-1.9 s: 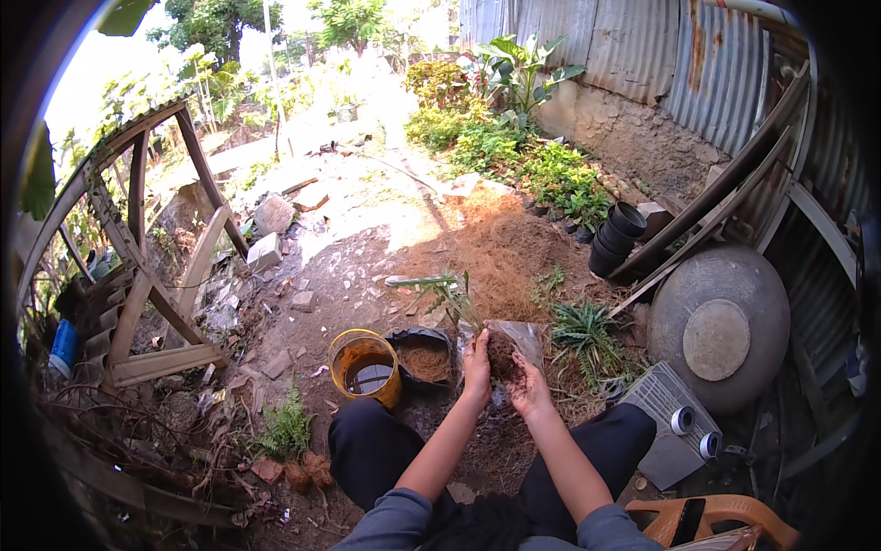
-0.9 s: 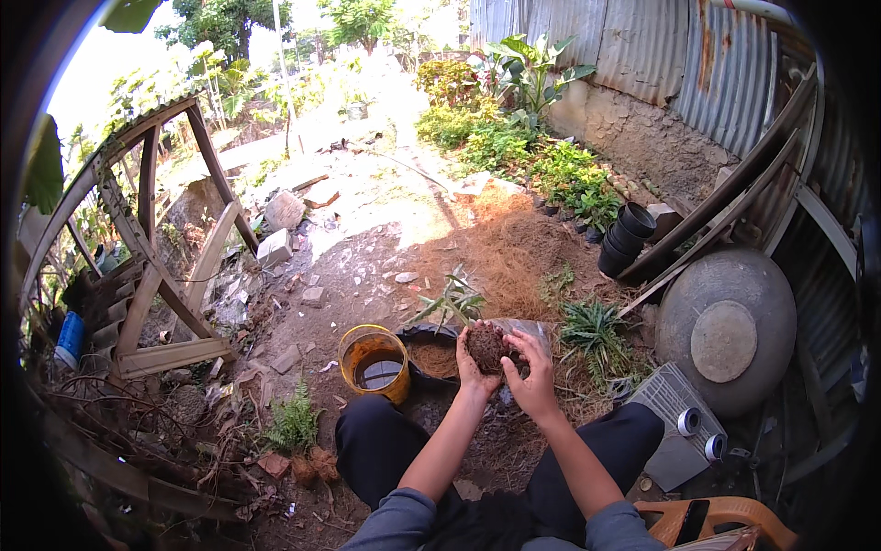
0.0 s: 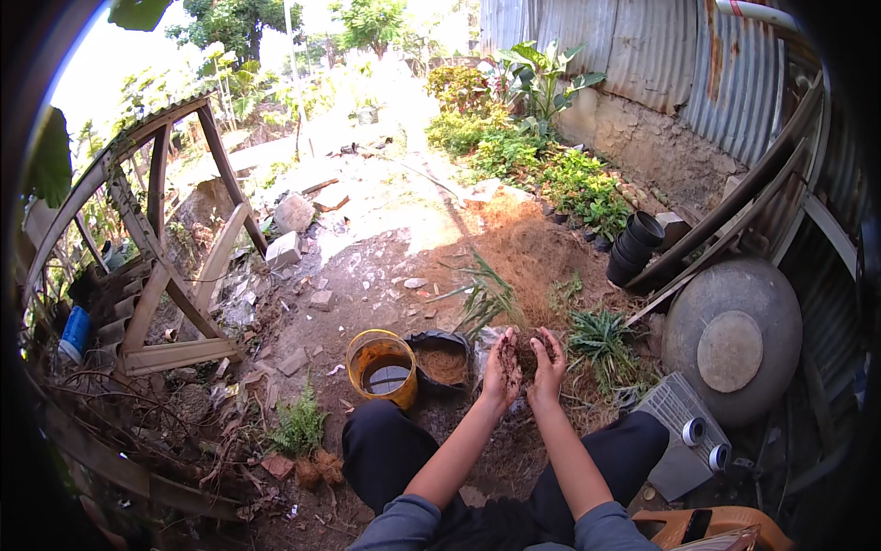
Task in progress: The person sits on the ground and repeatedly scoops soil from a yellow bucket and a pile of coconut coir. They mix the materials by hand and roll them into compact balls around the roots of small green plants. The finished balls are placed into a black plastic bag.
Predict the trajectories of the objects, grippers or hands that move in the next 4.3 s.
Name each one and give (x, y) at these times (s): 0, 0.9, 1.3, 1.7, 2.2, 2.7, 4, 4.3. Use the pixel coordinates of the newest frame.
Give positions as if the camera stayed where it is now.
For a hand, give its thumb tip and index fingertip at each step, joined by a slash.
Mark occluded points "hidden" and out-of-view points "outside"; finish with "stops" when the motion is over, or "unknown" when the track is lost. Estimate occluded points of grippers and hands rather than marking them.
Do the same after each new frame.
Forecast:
small green plant with soil and coir root ball: (523, 358) (508, 355) (525, 351) (507, 356) (505, 356) (506, 363) (510, 365) (513, 364)
left hand: (497, 337)/(511, 327) (495, 342)/(514, 336) (495, 336)/(514, 328) (489, 342)/(510, 334) (488, 340)/(506, 335) (494, 347)/(509, 344) (493, 348)/(512, 343) (502, 351)/(517, 346)
right hand: (535, 341)/(541, 330) (507, 357)/(504, 341) (514, 353)/(534, 331) (501, 359)/(515, 334) (496, 353)/(500, 333) (501, 365)/(504, 346) (507, 370)/(512, 350) (510, 367)/(511, 350)

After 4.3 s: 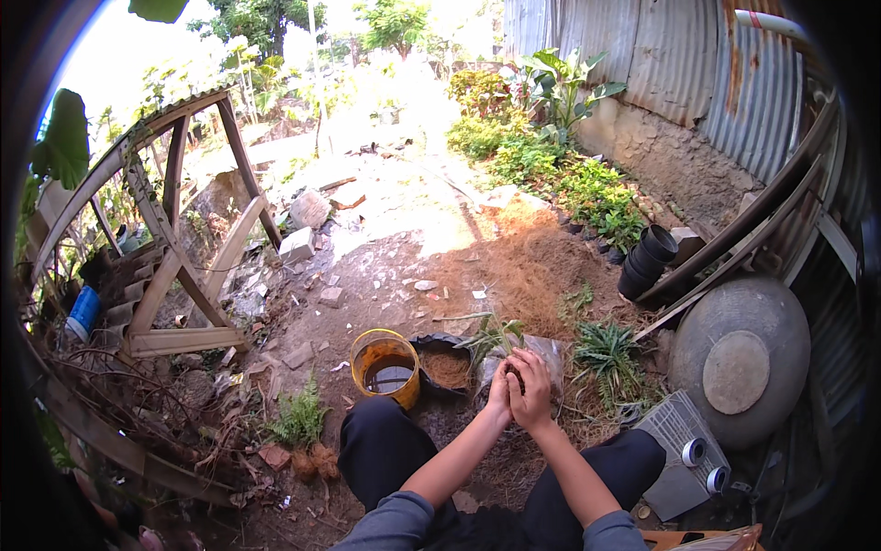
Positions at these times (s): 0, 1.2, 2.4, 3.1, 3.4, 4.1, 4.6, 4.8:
small green plant with soil and coir root ball: (515, 373) (510, 365) (512, 368) (530, 371) (516, 368) (534, 361) (508, 363) (504, 368)
right hand: (510, 376)/(513, 359) (506, 376)/(517, 349) (514, 370)/(520, 349) (544, 357)/(543, 345) (517, 366)/(521, 347) (528, 356)/(541, 339) (507, 368)/(510, 349) (506, 370)/(504, 353)

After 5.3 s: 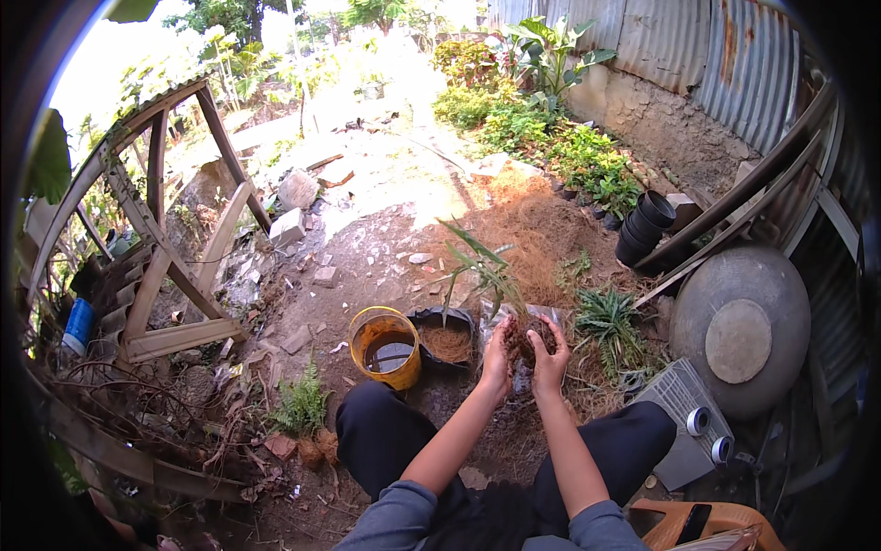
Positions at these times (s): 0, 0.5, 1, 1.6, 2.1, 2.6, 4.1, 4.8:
small green plant with soil and coir root ball: (527, 339) (508, 351) (527, 341) (509, 340) (508, 340) (496, 337) (499, 344) (467, 328)
left hand: (501, 321)/(513, 315) (500, 330)/(518, 325) (505, 326)/(517, 316) (494, 317)/(508, 316) (492, 318)/(509, 316) (481, 321)/(503, 314) (488, 327)/(505, 320) (448, 309)/(462, 301)
right hand: (528, 333)/(539, 319) (504, 352)/(502, 336) (541, 335)/(543, 323) (511, 365)/(522, 323) (504, 361)/(516, 322) (501, 341)/(499, 323) (501, 348)/(498, 331) (564, 360)/(559, 354)

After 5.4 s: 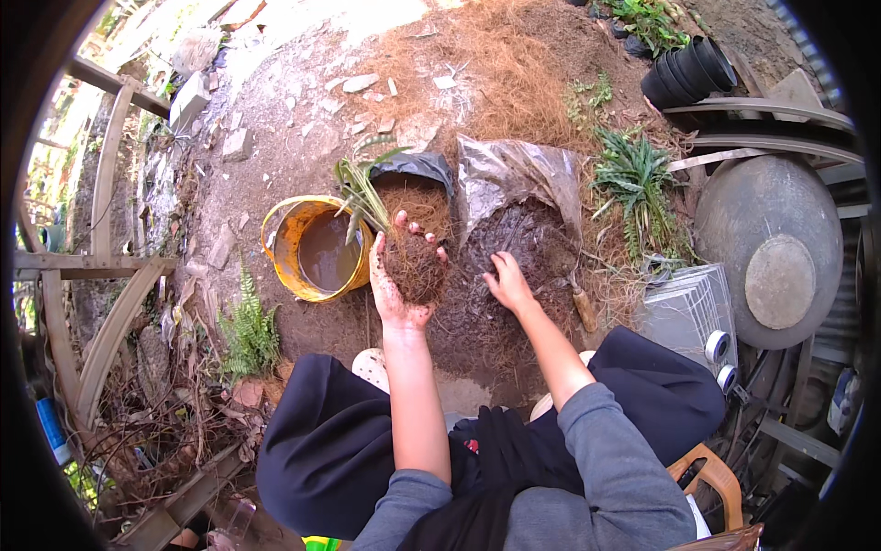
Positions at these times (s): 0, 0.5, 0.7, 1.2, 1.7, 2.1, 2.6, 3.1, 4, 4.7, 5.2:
small green plant with soil and coir root ball: (412, 264) (419, 269) (419, 270) (424, 266) (425, 267) (426, 267) (427, 268) (437, 265) (530, 271) (542, 271) (547, 253)
left hand: (382, 238)/(401, 215) (390, 240)/(409, 219) (388, 241)/(407, 222) (395, 241)/(413, 220) (396, 240)/(415, 221) (398, 239)/(416, 221) (399, 239)/(417, 221) (404, 238)/(424, 223) (487, 220)/(530, 203) (530, 215)/(542, 215) (544, 216)/(553, 212)
right hand: (487, 273)/(494, 255) (519, 277)/(521, 259) (511, 288)/(522, 266) (476, 284)/(475, 261) (523, 268)/(521, 260) (490, 297)/(508, 264) (497, 284)/(497, 270) (508, 293)/(502, 281) (547, 275)/(537, 248) (567, 280)/(570, 258) (556, 249)/(562, 224)

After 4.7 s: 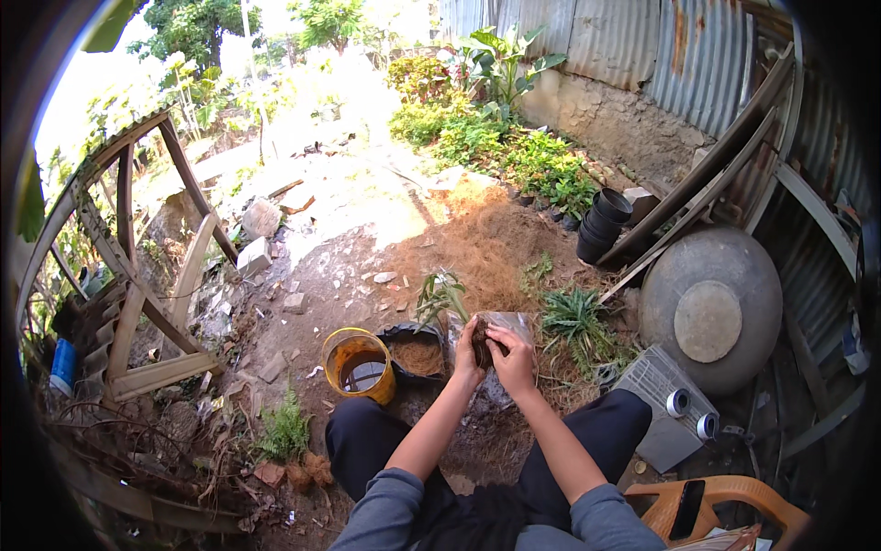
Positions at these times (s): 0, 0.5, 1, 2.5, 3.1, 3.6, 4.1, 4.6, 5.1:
small green plant with soil and coir root ball: (482, 344) (488, 342) (486, 346) (475, 336) (476, 341) (484, 345) (502, 340) (486, 338) (479, 341)
left hand: (472, 319)/(480, 320) (483, 322)/(489, 322) (483, 326)/(482, 326) (461, 326)/(479, 317) (461, 324)/(478, 318) (479, 323)/(491, 319) (486, 319)/(502, 321) (478, 319)/(495, 312) (467, 326)/(485, 320)
right hand: (492, 342)/(491, 330) (490, 336)/(494, 326) (495, 342)/(500, 330) (475, 345)/(475, 322) (483, 339)/(482, 320) (487, 337)/(485, 321) (522, 325)/(508, 318) (488, 335)/(488, 311) (486, 329)/(484, 312)

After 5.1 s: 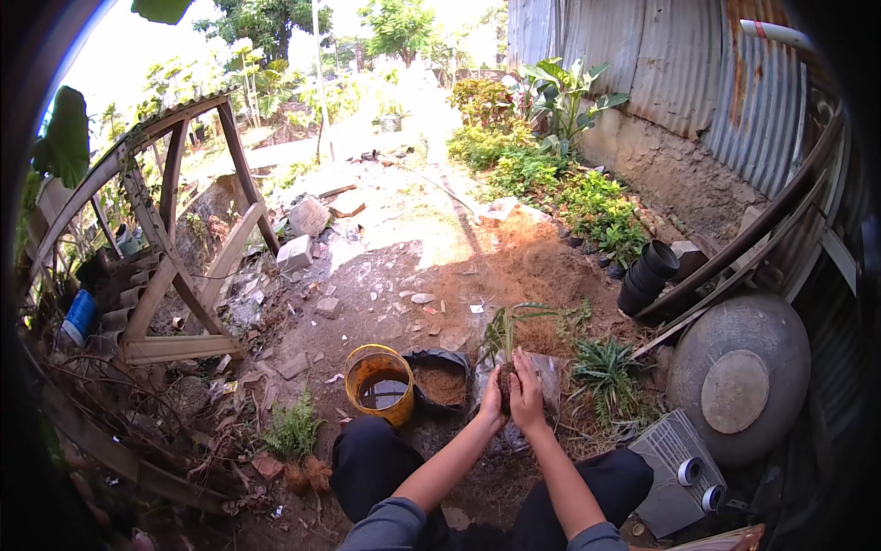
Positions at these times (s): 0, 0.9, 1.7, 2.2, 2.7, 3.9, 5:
small green plant with soil and coir root ball: (507, 383) (516, 375) (518, 382) (515, 379) (535, 374) (519, 376) (524, 373)
left hand: (497, 365)/(516, 362) (503, 363)/(519, 360) (509, 365)/(525, 361) (505, 359)/(522, 359) (514, 353)/(530, 349) (509, 348)/(530, 340) (504, 346)/(523, 340)
right hand: (515, 373)/(516, 355) (516, 375)/(525, 359) (516, 379)/(515, 363) (518, 375)/(520, 361) (541, 366)/(545, 351) (523, 376)/(522, 360) (536, 371)/(538, 355)

